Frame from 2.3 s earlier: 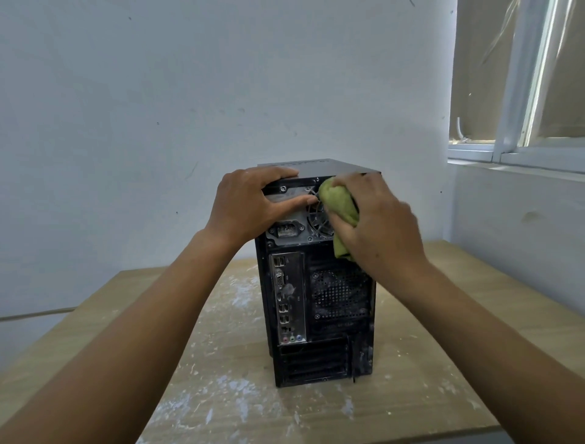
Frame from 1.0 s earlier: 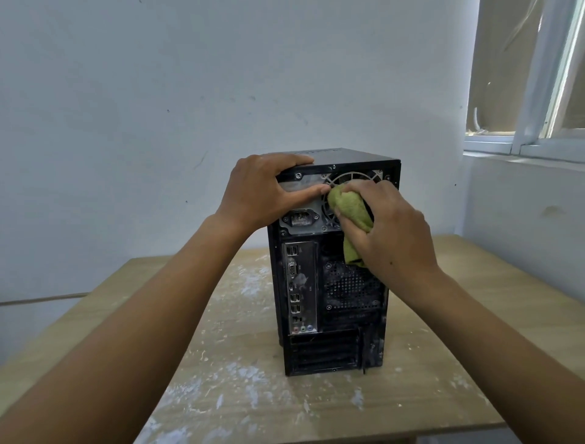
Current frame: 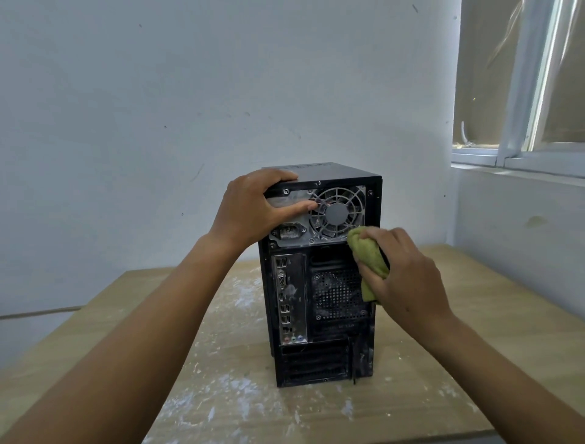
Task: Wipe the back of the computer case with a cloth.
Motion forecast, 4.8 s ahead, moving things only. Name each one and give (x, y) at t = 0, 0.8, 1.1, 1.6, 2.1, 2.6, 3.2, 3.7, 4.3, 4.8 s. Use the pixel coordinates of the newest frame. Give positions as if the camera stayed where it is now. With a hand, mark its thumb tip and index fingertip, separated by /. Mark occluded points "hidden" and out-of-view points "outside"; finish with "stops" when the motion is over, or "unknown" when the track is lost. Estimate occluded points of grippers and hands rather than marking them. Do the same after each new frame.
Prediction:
green cloth: (368, 256) (331, 256) (343, 199) (297, 231) (266, 230) (348, 191) (309, 184) (272, 221) (269, 196) (269, 213)
left hand: (314, 203)/(296, 180) (323, 264)/(267, 213) (322, 251)/(263, 203) (312, 256)/(270, 206) (310, 247)/(269, 209) (318, 255)/(262, 204) (312, 253)/(259, 204) (308, 251)/(260, 205) (310, 252)/(256, 206) (310, 253)/(263, 213)
right hand: (354, 263)/(357, 234) (317, 266)/(320, 238) (331, 199)/(336, 175) (285, 236)/(289, 211) (258, 231)/(265, 204) (334, 185)/(345, 170) (295, 177)/(307, 164) (261, 226)/(265, 199) (256, 196)/(263, 171) (261, 215)/(262, 190)

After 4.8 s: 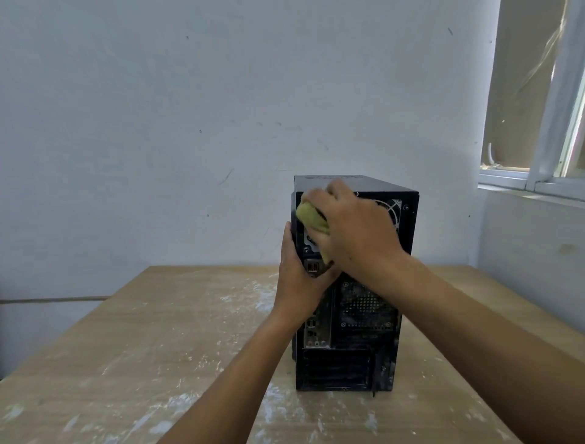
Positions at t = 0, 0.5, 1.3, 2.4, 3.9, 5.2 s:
green cloth: (312, 220) (307, 248) (308, 256) (300, 274) (313, 235) (347, 238)
left hand: (345, 262)/(299, 219) (335, 271)/(303, 232) (342, 297)/(299, 252) (326, 290)/(313, 269) (354, 292)/(297, 251) (351, 295)/(296, 253)
right hand: (304, 221)/(307, 197) (303, 252)/(302, 229) (303, 265)/(305, 244) (306, 293)/(302, 267) (307, 240)/(307, 217) (335, 244)/(339, 220)

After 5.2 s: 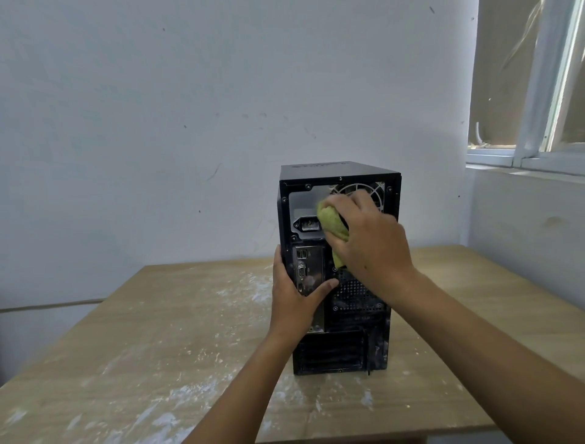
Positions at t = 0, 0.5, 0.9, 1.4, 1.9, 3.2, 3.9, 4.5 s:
green cloth: (333, 223) (294, 190) (292, 242) (285, 248) (316, 247) (337, 250) (347, 248) (389, 202)
left hand: (341, 279)/(286, 242) (342, 278)/(285, 241) (330, 280)/(292, 242) (323, 269)/(305, 250) (332, 283)/(292, 244) (320, 191)/(307, 175) (323, 191)/(306, 176) (322, 186)/(307, 177)
right hand: (321, 230)/(324, 205) (287, 195)/(289, 172) (296, 252)/(296, 231) (290, 265)/(287, 240) (308, 247)/(309, 225) (328, 258)/(331, 233) (336, 253)/(337, 231) (374, 204)/(382, 183)

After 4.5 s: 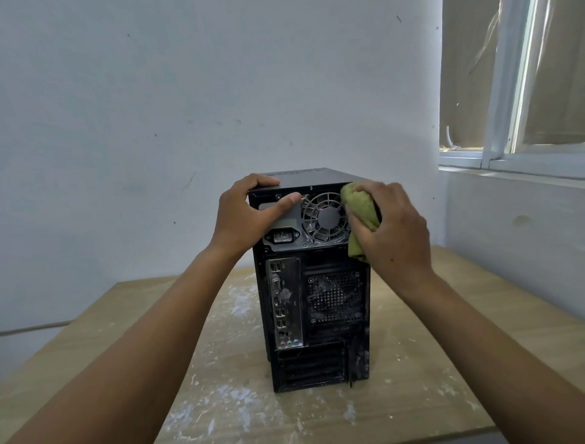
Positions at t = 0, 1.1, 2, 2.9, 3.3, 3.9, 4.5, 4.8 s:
green cloth: (361, 211) (365, 238) (354, 284) (375, 199) (371, 250) (304, 281) (328, 277) (324, 273)
left hand: (294, 196)/(279, 187) (311, 200)/(294, 181) stops
right hand: (347, 213)/(354, 191) (351, 240)/(353, 219) (343, 289)/(350, 266) (364, 190)/(373, 175) (357, 250)/(363, 229) (296, 290)/(301, 267) (315, 278)/(323, 258) (314, 276)/(319, 255)

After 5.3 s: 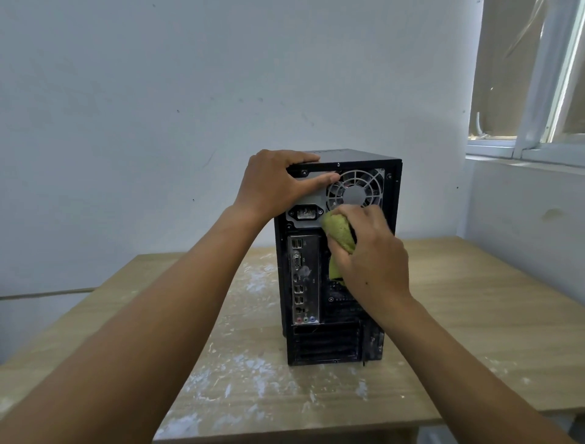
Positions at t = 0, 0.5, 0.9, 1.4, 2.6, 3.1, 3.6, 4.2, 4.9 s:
green cloth: (338, 234) (330, 274) (308, 262) (308, 249) (311, 283) (297, 261) (321, 256) (310, 294) (315, 250)
right hand: (327, 232)/(333, 213) (318, 279)/(322, 254) (299, 268)/(306, 243) (300, 252)/(304, 229) (305, 292)/(309, 270) (291, 269)/(297, 244) (313, 264)/(313, 233) (316, 316)/(314, 291) (312, 251)/(312, 230)

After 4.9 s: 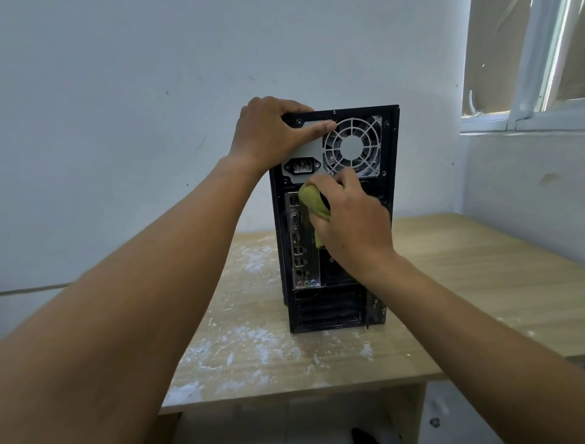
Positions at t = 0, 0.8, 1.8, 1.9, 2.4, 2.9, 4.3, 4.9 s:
green cloth: (314, 204) (314, 284) (313, 286) (314, 288) (280, 211) (285, 296) (311, 302) (362, 230)
right hand: (311, 205)/(310, 183) (322, 312)/(318, 285) (321, 309)/(317, 284) (318, 308)/(316, 281) (280, 219)/(276, 192) (307, 320)/(290, 297) (314, 316)/(304, 294) (351, 235)/(351, 218)

